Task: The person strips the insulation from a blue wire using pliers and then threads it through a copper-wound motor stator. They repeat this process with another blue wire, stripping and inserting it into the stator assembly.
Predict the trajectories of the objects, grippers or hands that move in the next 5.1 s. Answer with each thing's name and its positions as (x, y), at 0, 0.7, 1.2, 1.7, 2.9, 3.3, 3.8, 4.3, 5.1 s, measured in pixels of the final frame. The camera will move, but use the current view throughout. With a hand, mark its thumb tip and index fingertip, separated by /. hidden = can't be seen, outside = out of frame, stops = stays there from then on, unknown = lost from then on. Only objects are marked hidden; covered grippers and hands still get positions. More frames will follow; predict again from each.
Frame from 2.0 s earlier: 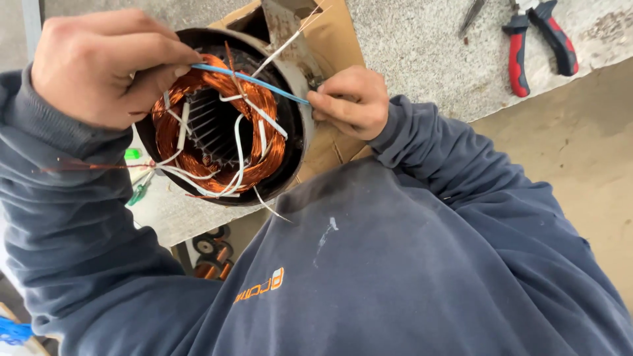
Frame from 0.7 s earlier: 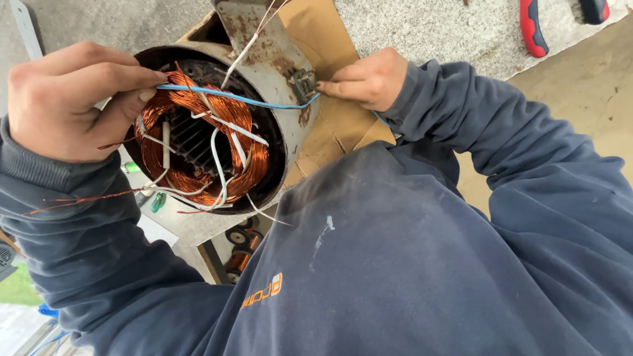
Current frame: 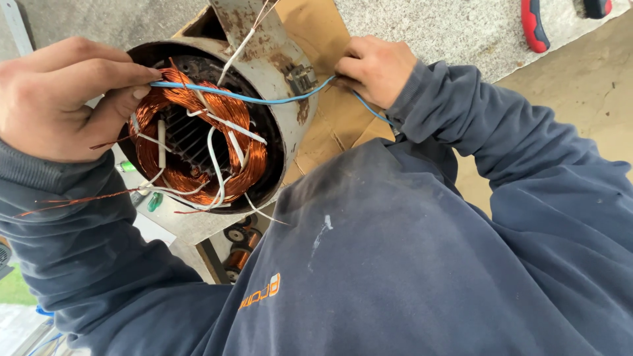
blue insulated wire: (267, 101) (247, 92) (248, 92) (250, 95) (258, 105) (257, 105) (259, 90) (256, 58) (373, 199)
left hand: (138, 79)/(145, 74) (132, 80)/(138, 74) (130, 85)/(138, 77) (136, 87)/(142, 79) (137, 86)/(146, 80) (137, 87)/(146, 80) (127, 82)/(134, 74) (117, 93)/(127, 82) (379, 272)/(394, 268)
right hand: (339, 86)/(342, 71) (333, 74)/(309, 58) (326, 67)/(319, 52) (335, 76)/(318, 66) (349, 84)/(328, 70) (351, 86)/(326, 77) (349, 79)/(341, 61) (355, 89)/(356, 78) (407, 246)/(407, 244)

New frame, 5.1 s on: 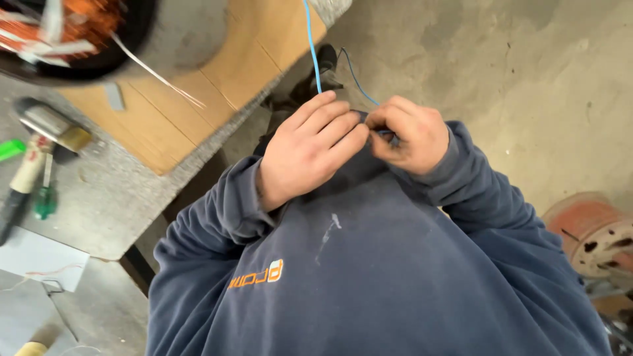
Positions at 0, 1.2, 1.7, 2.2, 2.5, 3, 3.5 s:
blue insulated wire: (314, 54) (291, 145) (279, 135) (303, 141) (303, 139) (299, 136) (291, 132)
red and navy cutting pliers: hidden hidden hidden (411, 131) (410, 129) (402, 132) (394, 132)
left hand: (346, 148)/(361, 125) (386, 166)/(387, 166) (372, 140)/(375, 141) (389, 136)/(391, 137) (390, 135)/(395, 131) (388, 139)/(393, 137) (371, 142)/(381, 133)
right hand: (373, 131)/(371, 122) (401, 104)/(396, 90) unknown

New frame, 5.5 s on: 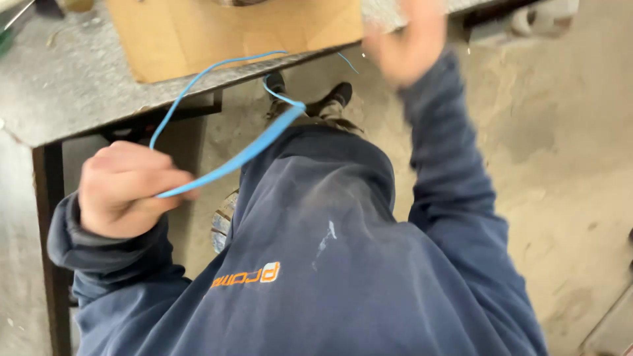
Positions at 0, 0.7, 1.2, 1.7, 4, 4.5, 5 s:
blue insulated wire: (203, 73) (279, 82) outside outside stops
blue insulated wire: (259, 146) hidden hidden hidden outside outside outside
left hand: (160, 193)/(170, 185) (20, 92)/outside unknown

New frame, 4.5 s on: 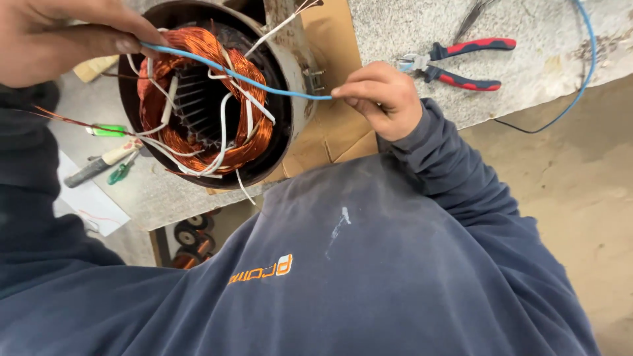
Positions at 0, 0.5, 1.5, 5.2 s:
blue insulated wire: (252, 83) (263, 92) (272, 99) (481, 16)
left hand: (133, 36)/(153, 33) (150, 21)/(176, 14) (146, 13)/(204, 11) (206, 235)/(203, 229)
right hand: (351, 94)/(341, 85) (350, 81)/(332, 78) (328, 67)/(323, 57) (489, 24)/(488, 5)

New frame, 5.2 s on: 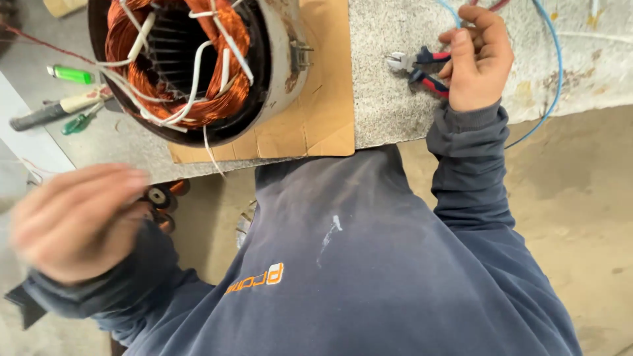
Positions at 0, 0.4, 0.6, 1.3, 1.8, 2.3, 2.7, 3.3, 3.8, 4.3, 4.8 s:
blue insulated wire: (560, 69) (560, 69) (574, 56) (602, 29) (557, 164) (504, 227) (362, 182) (361, 148) (450, 214) (442, 288) (394, 232)
blue insulated wire: (450, 12) outside outside outside outside outside (440, 50) (386, 119) (437, 106) (422, 178) (390, 148)
left hand: (134, 181)/(129, 172) (201, 248)/(215, 226) (177, 251)/(235, 242) (375, 180)/(389, 166) (445, 77)/(471, 77) (380, 62)/(407, 59) (354, 84)/(371, 78) (379, 106)/(407, 93) (429, 140)/(454, 133) (368, 157)/(396, 156) (323, 95)/(341, 89)
right hand: (461, 32)/(463, 14) (487, 52)/(505, 23) (519, 97)/(539, 84) (571, 66)/(581, 74) (471, 143)/(480, 144) (450, 4)/outside outside (389, 159)/(391, 151) (428, 169)/(427, 161) (441, 160)/(430, 166) (430, 162)/(418, 156)

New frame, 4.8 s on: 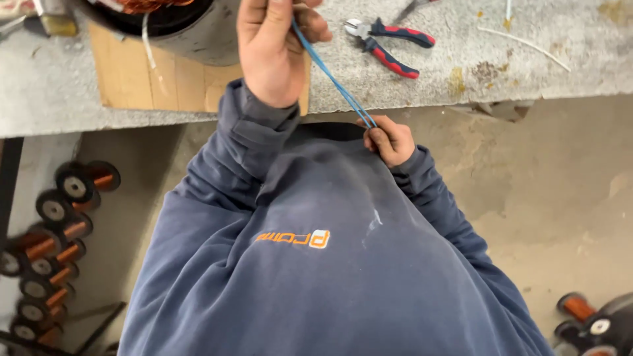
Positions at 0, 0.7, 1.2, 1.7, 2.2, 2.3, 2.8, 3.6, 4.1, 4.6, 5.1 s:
blue insulated wire: (334, 83) (356, 71) outside (385, 2) (378, 1) (379, 0) (375, 3) outside outside outside (323, 28)
blue insulated wire: (338, 83) (363, 72) outside outside outside outside outside outside outside outside (323, 36)
left hand: outside outside (324, 71)/(338, 68) (292, 58)/(299, 42) (284, 54)/(288, 30) (286, 55)/(288, 30) (299, 59)/(306, 49) (311, 64)/(316, 51) (315, 60)/(315, 61) (296, 55)/(303, 41) (253, 63)/(257, 55)
right hand: (374, 128)/(364, 123) (435, 109)/(435, 110) outside outside outside outside outside (290, 56)/(278, 39) (297, 57)/(281, 44) (327, 64)/(323, 33) (392, 66)/(417, 27)

